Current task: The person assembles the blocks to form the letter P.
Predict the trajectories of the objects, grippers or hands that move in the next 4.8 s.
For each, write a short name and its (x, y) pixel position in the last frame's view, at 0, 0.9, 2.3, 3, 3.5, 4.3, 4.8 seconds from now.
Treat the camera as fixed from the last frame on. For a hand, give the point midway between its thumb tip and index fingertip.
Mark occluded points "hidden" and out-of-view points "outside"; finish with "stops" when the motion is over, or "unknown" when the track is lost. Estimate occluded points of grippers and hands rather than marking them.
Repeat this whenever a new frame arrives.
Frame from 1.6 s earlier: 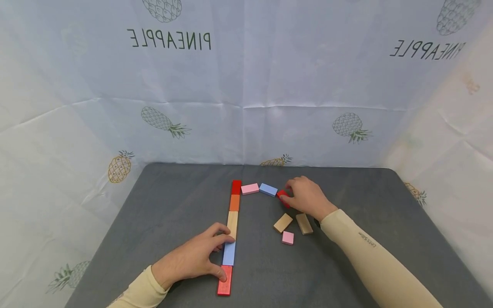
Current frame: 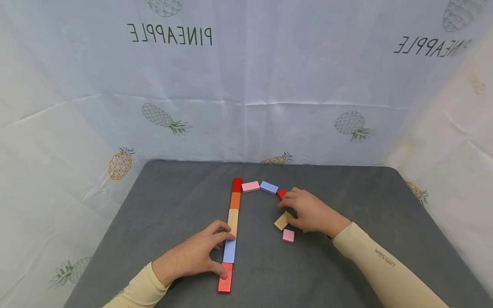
plain wooden block: (306, 225) (306, 225) (306, 225) (305, 221) (304, 220) (284, 211) (259, 216)
right hand: (284, 215) (284, 220) (284, 218) (306, 222) (305, 223) (286, 216) (259, 220)

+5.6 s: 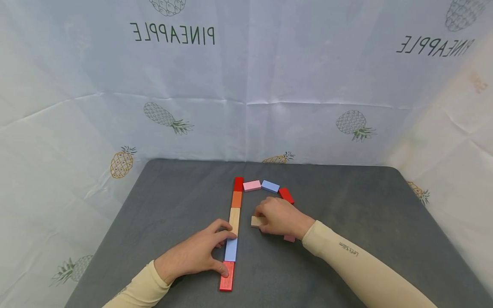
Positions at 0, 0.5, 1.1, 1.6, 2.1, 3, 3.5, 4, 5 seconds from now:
right hand: (258, 225) (270, 211) (293, 207) (289, 208) (287, 215) (278, 221) (287, 207) (286, 208) (278, 221)

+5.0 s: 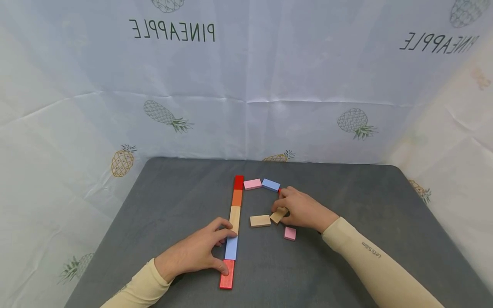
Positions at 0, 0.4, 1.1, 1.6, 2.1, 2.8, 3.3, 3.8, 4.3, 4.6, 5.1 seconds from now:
small pink square block: (290, 233) (290, 233) (290, 233) (290, 233) (290, 233) (290, 232) (290, 232) (262, 214) (244, 214) stops
right hand: (278, 220) (276, 219) (254, 225) (254, 223) (255, 225) (289, 234) (287, 237) (259, 220) (241, 217) stops

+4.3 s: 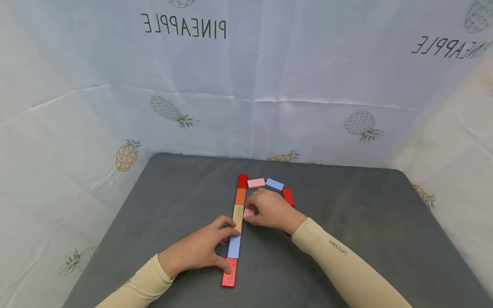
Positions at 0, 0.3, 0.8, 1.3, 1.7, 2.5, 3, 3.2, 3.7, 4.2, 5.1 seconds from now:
left hand: (236, 257) (237, 257) (237, 256) (237, 257) (237, 257) (237, 256) (237, 256) (237, 255) (237, 256) (237, 256) (230, 280)
right hand: (246, 216) (245, 217) (244, 216) (245, 217) (245, 218) (263, 224) (264, 223) (276, 222) (292, 221) (290, 222) (327, 218)

